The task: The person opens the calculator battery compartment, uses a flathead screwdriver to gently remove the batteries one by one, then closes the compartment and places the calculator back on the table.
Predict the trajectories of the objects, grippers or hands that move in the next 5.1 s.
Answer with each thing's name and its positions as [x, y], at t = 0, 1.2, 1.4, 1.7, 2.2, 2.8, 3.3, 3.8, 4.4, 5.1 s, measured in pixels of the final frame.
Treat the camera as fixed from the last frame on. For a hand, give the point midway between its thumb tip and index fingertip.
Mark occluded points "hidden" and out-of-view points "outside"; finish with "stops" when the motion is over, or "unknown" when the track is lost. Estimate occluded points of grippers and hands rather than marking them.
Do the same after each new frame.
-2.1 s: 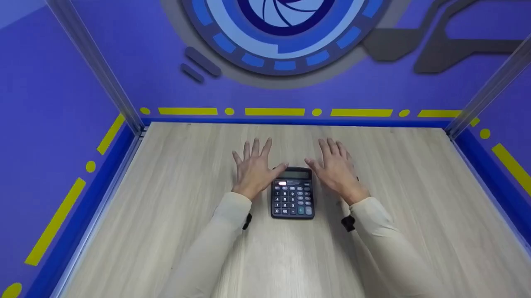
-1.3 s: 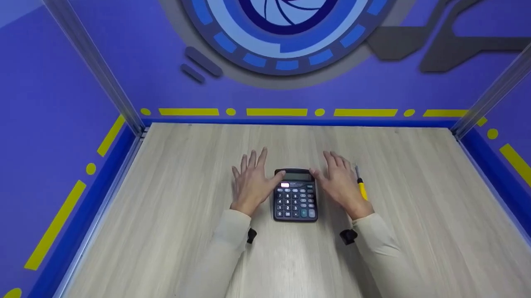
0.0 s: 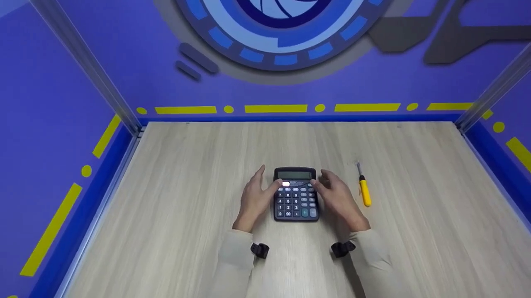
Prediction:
black calculator: [296, 195] [296, 194] [295, 194] [296, 195] [294, 193] [293, 191] [295, 187] [296, 181] stops

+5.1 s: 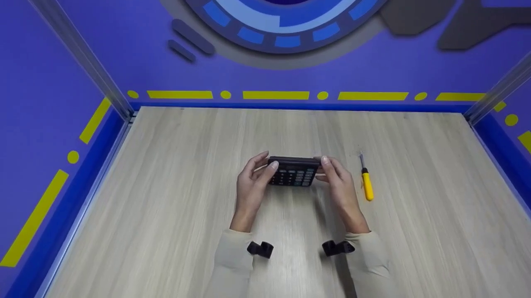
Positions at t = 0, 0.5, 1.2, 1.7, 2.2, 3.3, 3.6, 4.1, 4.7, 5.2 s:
black calculator: [294, 171] [293, 171] [294, 171] [294, 169] [295, 168] [295, 178] [295, 180] [296, 184] stops
black battery cover: hidden hidden hidden hidden hidden [296, 175] [297, 180] [299, 185] [299, 190] [299, 192]
left hand: [275, 162] [274, 162] [275, 165] [276, 164] [277, 163] [278, 168] [279, 171] [283, 180] stops
right hand: [323, 161] [319, 164] [321, 164] [321, 164] [321, 164] [320, 167] [318, 174] [317, 179] stops

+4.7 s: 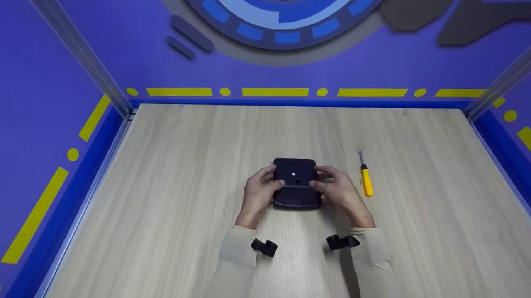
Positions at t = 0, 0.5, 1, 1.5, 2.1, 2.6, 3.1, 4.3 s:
left hand: [282, 176] [283, 178] [283, 179] [282, 178] [281, 176] [285, 179] [287, 183] [290, 186]
right hand: [316, 179] [316, 179] [315, 179] [316, 180] [318, 179] [311, 177] [303, 182] [301, 189]

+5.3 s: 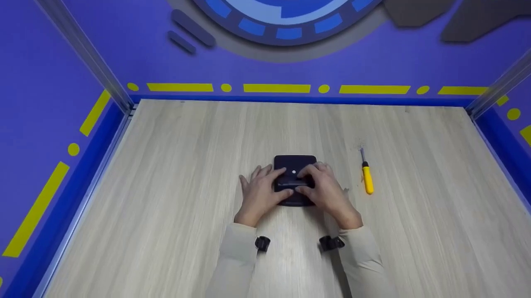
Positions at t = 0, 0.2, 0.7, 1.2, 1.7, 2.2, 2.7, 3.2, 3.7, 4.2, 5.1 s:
black battery cover: [297, 184] [297, 183] [294, 183] [294, 182] [297, 180] [307, 174] [320, 171] [328, 171] [329, 174] [331, 176] [329, 179]
right hand: [302, 185] [301, 186] [302, 184] [301, 185] [303, 180] [312, 174] [329, 169] [338, 170] [339, 173] [341, 176] [342, 179]

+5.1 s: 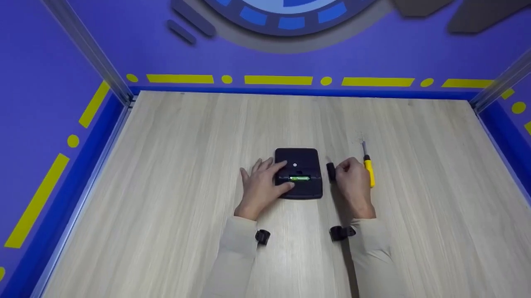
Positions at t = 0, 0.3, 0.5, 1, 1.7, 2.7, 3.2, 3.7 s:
right hand: [344, 172] [344, 172] [343, 173] [343, 173] [332, 166] [320, 169] [324, 168] [333, 166]

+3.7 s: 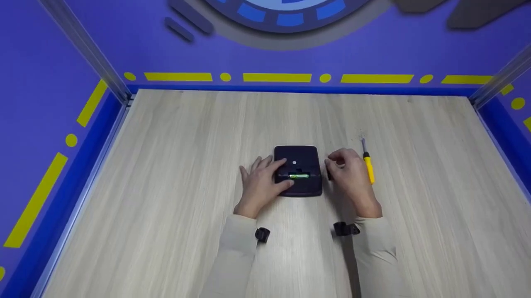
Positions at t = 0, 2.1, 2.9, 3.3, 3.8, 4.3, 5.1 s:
yellow-handled screwdriver: [368, 161] [367, 161] [369, 159] [372, 152] [369, 149] [363, 150] [357, 150]
right hand: [332, 164] [372, 172] [373, 167] [378, 157] [376, 150] [373, 145] [369, 142]

